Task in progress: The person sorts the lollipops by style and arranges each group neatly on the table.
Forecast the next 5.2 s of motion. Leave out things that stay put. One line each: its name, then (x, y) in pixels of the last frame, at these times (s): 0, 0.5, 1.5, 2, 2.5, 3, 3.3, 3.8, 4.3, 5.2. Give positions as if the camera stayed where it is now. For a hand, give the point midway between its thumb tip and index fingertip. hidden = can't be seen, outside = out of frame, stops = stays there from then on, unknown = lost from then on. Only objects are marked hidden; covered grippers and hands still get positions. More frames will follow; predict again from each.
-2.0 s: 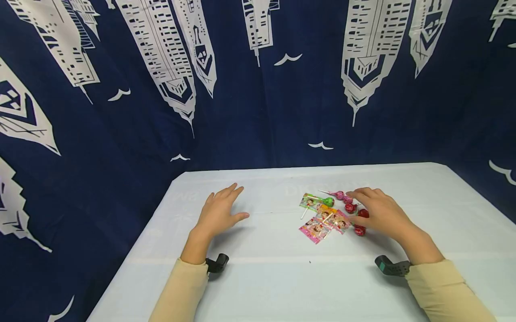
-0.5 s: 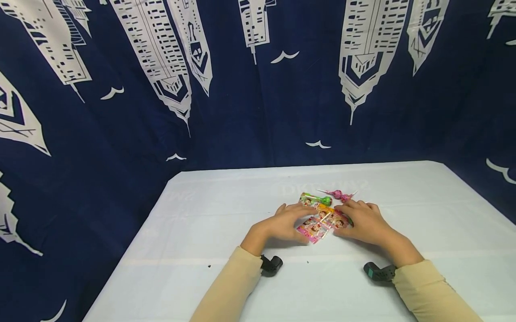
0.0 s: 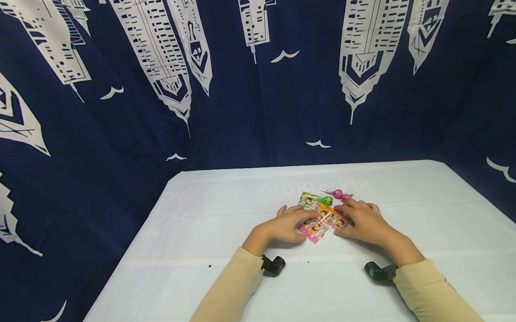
pink flat-wrapped lollipop: (313, 230) (314, 229) (312, 237) (311, 238) (312, 234) (307, 231) (304, 232) (304, 232) (309, 233) (292, 209)
left hand: (317, 226) (317, 227) (316, 228) (311, 226) (312, 231) (306, 222) (301, 216) (305, 226) (310, 230) (295, 208)

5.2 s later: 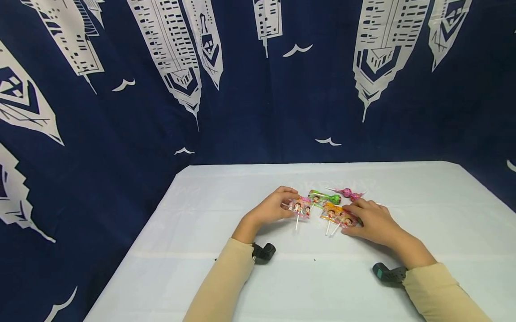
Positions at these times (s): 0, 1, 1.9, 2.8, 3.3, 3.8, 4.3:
pink flat-wrapped lollipop: (300, 207) (261, 194) (254, 194) stops
pink flat-wrapped lollipop: (347, 220) (347, 220) (347, 220) (347, 219) (345, 216) (334, 208) (312, 197)
left hand: (303, 206) (266, 193) (257, 194) stops
right hand: (347, 220) (347, 220) (347, 220) (347, 219) (346, 215) (334, 207) (312, 198)

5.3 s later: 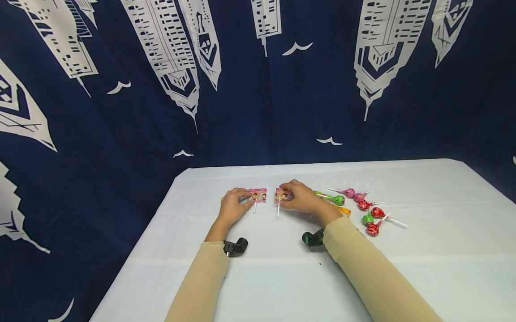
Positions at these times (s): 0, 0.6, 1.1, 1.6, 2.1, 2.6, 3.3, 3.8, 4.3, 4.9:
pink flat-wrapped lollipop: (283, 195) (277, 196) stops
right hand: (286, 196) (279, 196) (277, 196) (280, 195) (285, 191) (308, 196) (335, 208) (341, 215) stops

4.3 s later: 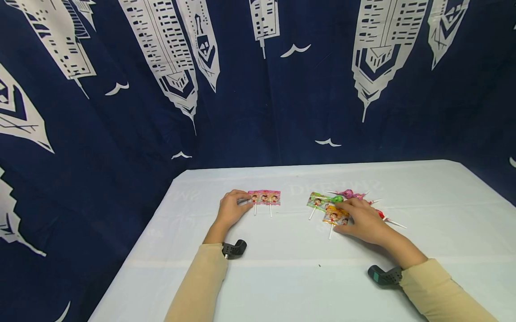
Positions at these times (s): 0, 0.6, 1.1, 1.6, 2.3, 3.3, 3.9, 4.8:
orange flat-wrapped lollipop: (335, 216) (336, 218) (337, 219) (336, 219) (334, 217) (301, 195) (290, 195) (285, 197)
right hand: (340, 216) (340, 218) (340, 220) (340, 220) (338, 217) (305, 195) (295, 195) (291, 197)

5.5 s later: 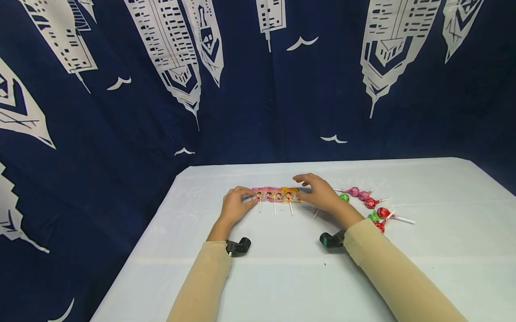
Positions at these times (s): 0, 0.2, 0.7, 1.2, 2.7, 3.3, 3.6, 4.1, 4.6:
right hand: (300, 187) (303, 187) (311, 192) (319, 193) (329, 197) (329, 199) (330, 200) (328, 198) (321, 194)

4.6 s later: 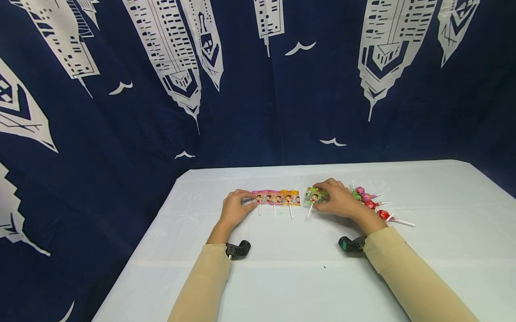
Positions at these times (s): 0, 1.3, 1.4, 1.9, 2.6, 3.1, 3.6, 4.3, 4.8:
left hand: (262, 200) (262, 200) (262, 200) (262, 200) (262, 200) (261, 197) (257, 192) (303, 195) (350, 213)
right hand: (320, 197) (311, 197) (312, 197) (312, 197) (314, 196) (322, 188) (351, 187) (377, 206) (377, 215)

